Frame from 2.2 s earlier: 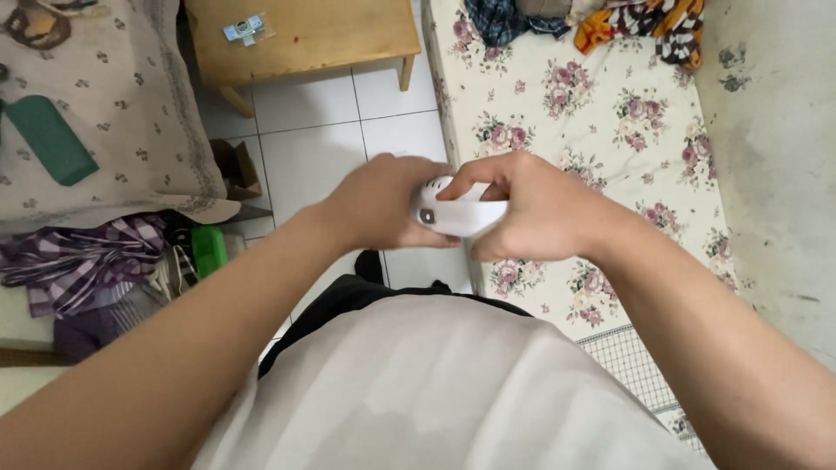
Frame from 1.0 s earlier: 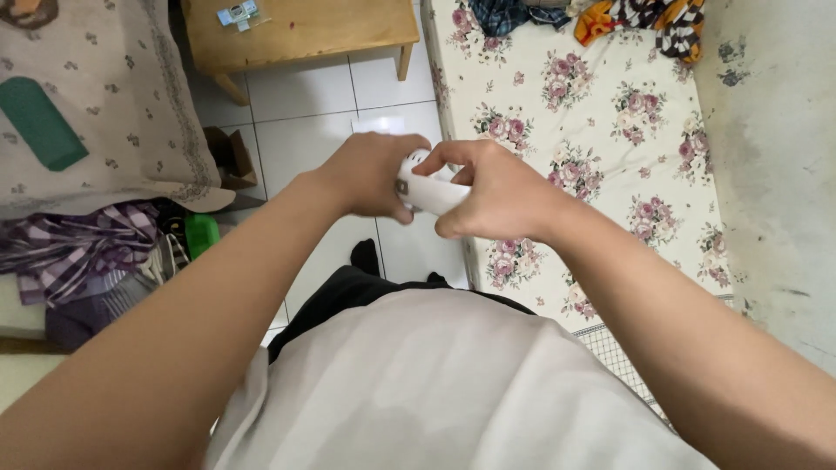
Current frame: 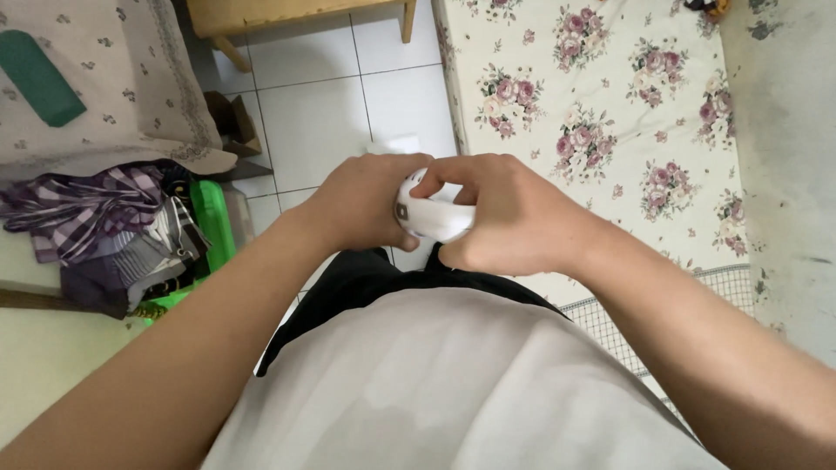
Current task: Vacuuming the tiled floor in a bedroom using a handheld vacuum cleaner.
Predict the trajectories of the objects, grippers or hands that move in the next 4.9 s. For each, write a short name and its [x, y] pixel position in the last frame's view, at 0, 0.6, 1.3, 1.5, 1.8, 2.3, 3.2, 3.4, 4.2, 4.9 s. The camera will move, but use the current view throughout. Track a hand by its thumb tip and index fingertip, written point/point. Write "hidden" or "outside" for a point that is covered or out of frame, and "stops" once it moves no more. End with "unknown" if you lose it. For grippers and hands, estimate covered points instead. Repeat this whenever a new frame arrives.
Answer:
white handheld stick vacuum cleaner: [425, 211] [464, 234] [485, 205] [463, 186] [495, 189] [487, 140] [534, 146] [515, 169] [558, 296] [556, 283]
left hand: [408, 250]/[432, 174] [446, 265]/[465, 196] [466, 243]/[491, 172] [447, 215]/[469, 143] [468, 230]/[497, 164] [461, 177]/[491, 117] [503, 192]/[540, 127] [483, 198]/[516, 127] [526, 319]/[555, 263] [523, 301]/[552, 247]
right hand: [462, 255]/[424, 204] [495, 282]/[461, 220] [524, 250]/[495, 192] [495, 233]/[467, 176] [537, 234]/[501, 175] [522, 178]/[495, 126] [586, 187]/[541, 133] [559, 212]/[523, 163] [604, 350]/[562, 288] [596, 338]/[565, 283]

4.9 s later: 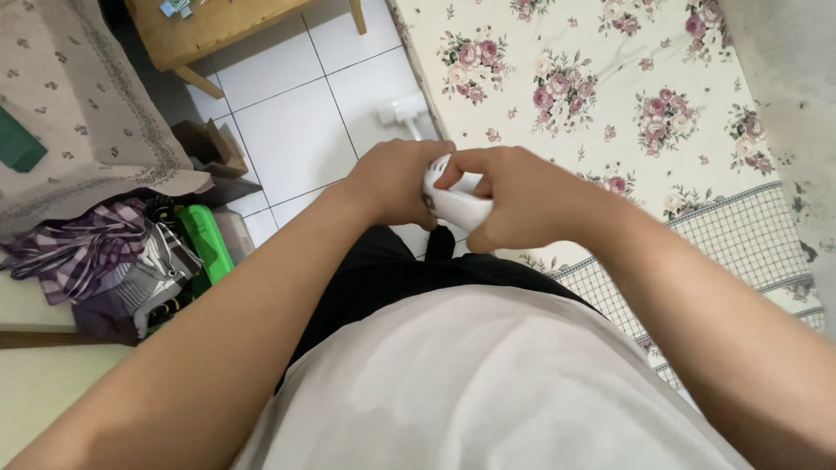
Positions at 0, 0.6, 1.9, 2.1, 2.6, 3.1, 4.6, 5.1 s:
white handheld stick vacuum cleaner: [447, 200] [437, 199] [394, 134] [375, 98] [327, 65] [307, 80] [259, 74] [272, 95]
left hand: [429, 231]/[452, 169] [419, 231]/[439, 160] [378, 171]/[399, 116] [357, 136]/[379, 84] [315, 112]/[340, 52] [295, 139]/[326, 68] [281, 118]/[265, 36] [286, 132]/[275, 54]
right hand: [478, 242]/[444, 193] [469, 244]/[430, 189] [425, 169]/[389, 118] [400, 126]/[368, 79] [349, 83]/[314, 44] [317, 95]/[293, 63] [263, 100]/[243, 58] [284, 116]/[257, 75]

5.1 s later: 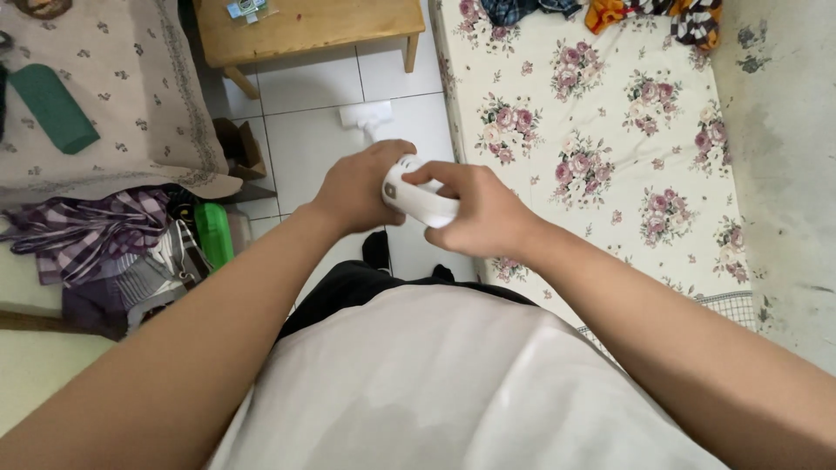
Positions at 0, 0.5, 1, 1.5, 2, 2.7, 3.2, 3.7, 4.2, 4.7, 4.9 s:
white handheld stick vacuum cleaner: [410, 195] [419, 207] [442, 242] [447, 259] [460, 265] [389, 255] [354, 237] [351, 236] [345, 250] [304, 230] [282, 219]
left hand: [401, 219]/[412, 153] [411, 248]/[423, 177] [433, 281]/[443, 214] [435, 287]/[445, 220] [443, 285]/[458, 225] [378, 295]/[396, 212] [345, 269]/[362, 202] [341, 267]/[356, 200] [340, 287]/[355, 215] [300, 270]/[319, 198] [287, 249]/[297, 182]
right hand: [435, 230]/[410, 183] [452, 242]/[420, 187] [480, 282]/[445, 229] [483, 304]/[454, 256] [496, 309]/[468, 263] [426, 299]/[391, 247] [374, 285]/[351, 229] [370, 283]/[347, 230] [369, 299]/[346, 241] [314, 282]/[288, 222] [290, 266]/[265, 210]

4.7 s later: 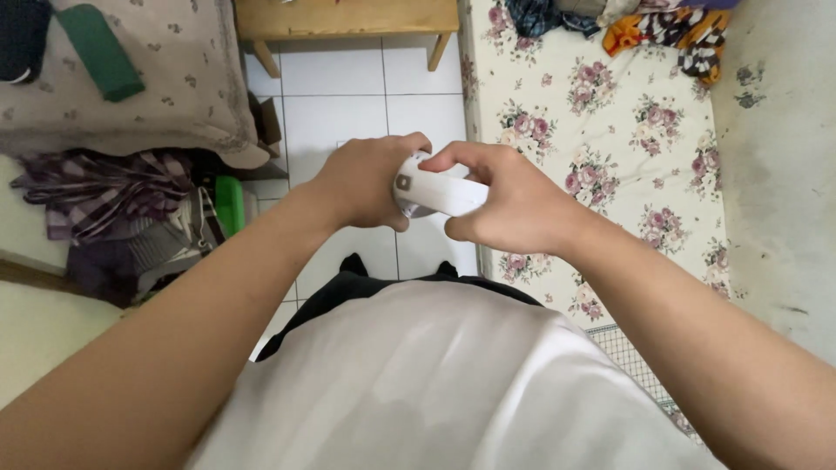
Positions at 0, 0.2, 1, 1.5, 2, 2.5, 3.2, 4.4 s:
white handheld stick vacuum cleaner: [425, 187] [399, 175] [342, 161] [358, 189] [422, 235] [428, 244] [419, 267] [397, 259]
left hand: [399, 230]/[425, 161] [383, 210]/[404, 145] [339, 187]/[353, 127] [354, 214]/[370, 149] [397, 274]/[426, 201] [400, 281]/[431, 214] [396, 288]/[425, 222] [372, 285]/[402, 215]
right hand: [456, 230]/[427, 172] [425, 215]/[398, 161] [358, 204]/[338, 150] [371, 235]/[353, 177] [453, 285]/[425, 226] [464, 292]/[433, 234] [449, 322]/[421, 265] [425, 316]/[399, 254]

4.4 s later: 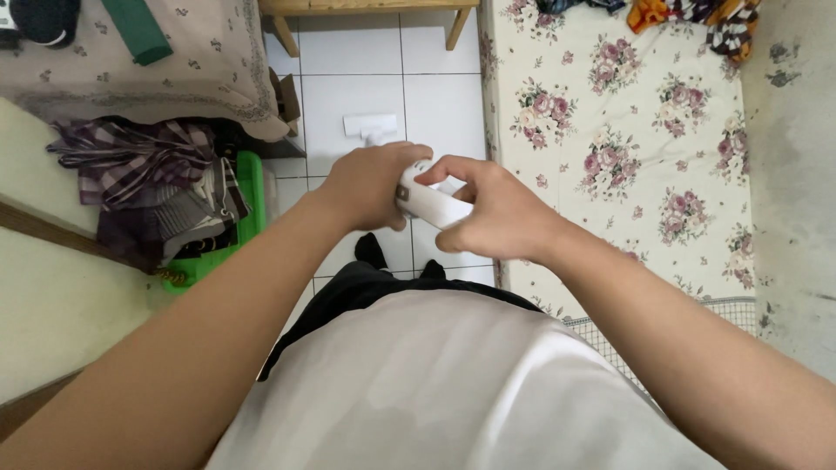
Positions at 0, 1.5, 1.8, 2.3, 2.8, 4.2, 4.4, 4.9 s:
white handheld stick vacuum cleaner: [421, 196] [346, 143] [353, 137] [338, 59] [341, 39] [315, 130] [311, 161] [330, 205]
left hand: [394, 228]/[426, 158] [330, 173]/[359, 112] [329, 183]/[364, 111] [314, 108]/[350, 33] [322, 89]/[347, 16] [297, 170]/[330, 108] [286, 208]/[327, 131] [305, 246]/[341, 176]
right hand: [450, 242]/[424, 185] [358, 186]/[343, 129] [376, 170]/[350, 119] [355, 85]/[332, 39] [362, 63]/[338, 20] [326, 167]/[309, 117] [324, 203]/[301, 146] [350, 251]/[324, 194]

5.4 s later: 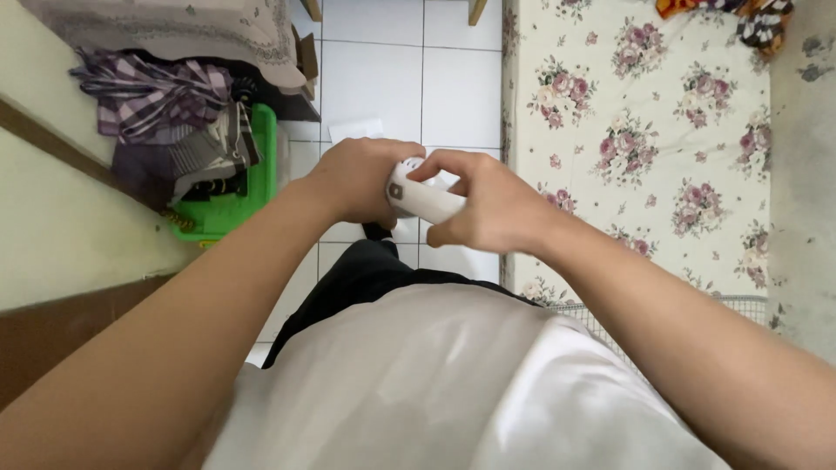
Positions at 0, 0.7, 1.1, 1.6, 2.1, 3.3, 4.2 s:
white handheld stick vacuum cleaner: [414, 193] [499, 337] [513, 403] [469, 380] [438, 361] [451, 400] [441, 397]
left hand: [389, 223]/[420, 165] [474, 344]/[493, 314] [471, 424]/[509, 371] [436, 395]/[476, 337] [411, 366]/[449, 312] [418, 417]/[456, 362] [415, 405]/[453, 348]
right hand: [435, 243]/[414, 181] [523, 392]/[508, 339] outside/[525, 399] [493, 447]/[478, 379] [452, 426]/[441, 366] outside/[462, 401] outside/[449, 401]

